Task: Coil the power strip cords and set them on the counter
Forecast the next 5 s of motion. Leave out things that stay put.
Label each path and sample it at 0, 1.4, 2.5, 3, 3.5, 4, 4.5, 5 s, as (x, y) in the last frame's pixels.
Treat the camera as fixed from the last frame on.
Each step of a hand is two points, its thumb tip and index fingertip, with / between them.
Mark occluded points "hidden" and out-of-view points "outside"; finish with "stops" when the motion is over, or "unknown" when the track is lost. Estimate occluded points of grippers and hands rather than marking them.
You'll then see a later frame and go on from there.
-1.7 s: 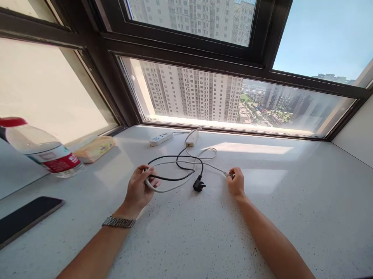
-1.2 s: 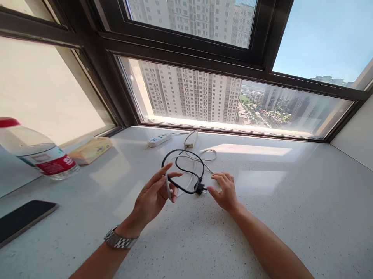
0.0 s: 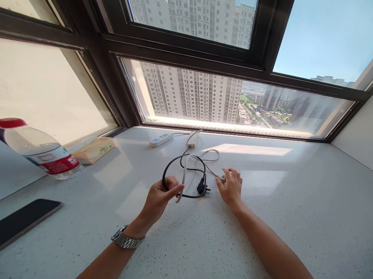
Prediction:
beige power strip with black cord: (193, 140) (192, 141) (192, 141) (196, 140) (207, 146) (206, 147) (206, 143) (183, 146)
left hand: (186, 188)/(172, 192) (189, 180)/(179, 195) (144, 116)/(128, 118) (115, 142)/(99, 148) (143, 154)/(128, 144) (204, 169)/(200, 167) (197, 152)/(198, 154) (158, 149)/(158, 149)
right hand: (216, 179)/(220, 172) outside outside unknown

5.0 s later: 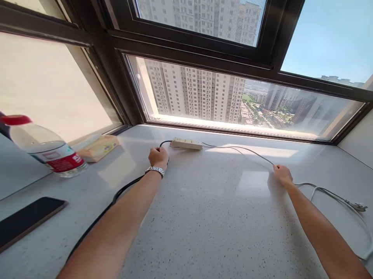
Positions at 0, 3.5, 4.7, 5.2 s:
beige power strip with black cord: (186, 145) (199, 143) stops
left hand: (162, 147)/(162, 147) (227, 202)/(235, 170) unknown
right hand: (274, 165)/(273, 171) (260, 178)/(274, 160) (258, 172)/(263, 172) (239, 204)/(252, 189)

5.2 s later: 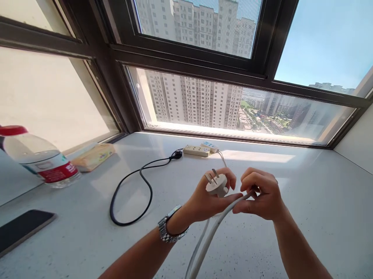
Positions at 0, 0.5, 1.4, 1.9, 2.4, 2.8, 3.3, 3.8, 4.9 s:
white power strip with grey cord: (209, 147) (210, 147) (209, 146) (213, 149) (212, 149) (213, 149) (216, 151) (241, 169) (206, 223)
left hand: (244, 196)/(230, 192) (241, 190)/(241, 184) (39, 124)/(94, 160) (183, 139)/(181, 148) (236, 186)/(233, 190) (249, 211)/(244, 203) (167, 143)/(177, 167) (46, 121)/(83, 159) (221, 163)/(211, 179)
right hand: (234, 213)/(247, 197) (223, 203)/(245, 176) (264, 170)/(271, 182) (275, 182)/(299, 201) (256, 192)/(248, 207) (252, 174)/(247, 186) (214, 203)/(222, 202) (264, 159)/(267, 173) (227, 256)/(259, 241)

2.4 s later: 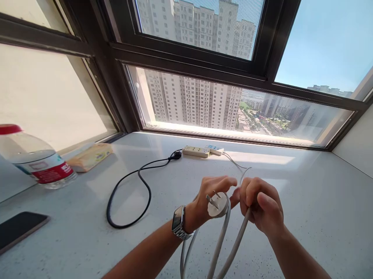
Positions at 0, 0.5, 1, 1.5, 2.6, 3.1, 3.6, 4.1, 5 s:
white power strip with grey cord: (214, 150) (214, 150) (218, 152) (242, 171) (208, 226) (232, 238) (228, 227) (221, 199) (200, 203)
left hand: (237, 188)/(235, 192) (250, 214)/(245, 206) (170, 145)/(179, 169) (47, 120)/(83, 160) (223, 165)/(212, 181) (242, 207)/(240, 207) (237, 188)/(233, 195) unknown
right hand: (259, 194)/(250, 210) (254, 176)/(249, 188) (215, 206)/(222, 204) (265, 161)/(268, 175) (230, 261)/(262, 245) (261, 180)/(254, 200) (264, 172)/(245, 174) (193, 275)/(187, 228) (249, 175)/(249, 176)

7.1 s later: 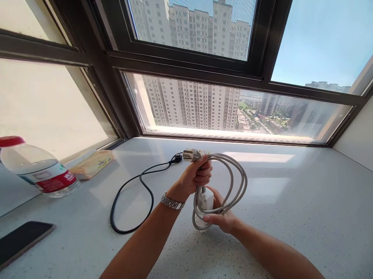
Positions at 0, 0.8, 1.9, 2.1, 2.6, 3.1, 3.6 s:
white power strip with grey cord: (206, 205) (242, 199) (315, 191) (316, 192) (337, 196) stops
beige power strip with black cord: (189, 155) (189, 155) (189, 155) (189, 155) (189, 155) (189, 155) (206, 155)
left hand: (206, 155)/(199, 170) (220, 170)/(221, 177) (222, 175)/(222, 180) (223, 176)/(221, 179) (222, 177)/(221, 182) (174, 171)/(172, 166) (202, 151)/(196, 161)
right hand: (205, 219)/(202, 187) (244, 181)/(234, 178) (299, 190)/(301, 186) (298, 190)/(303, 181) (300, 188)/(300, 183) (305, 182)/(305, 178) (244, 178)/(239, 178)

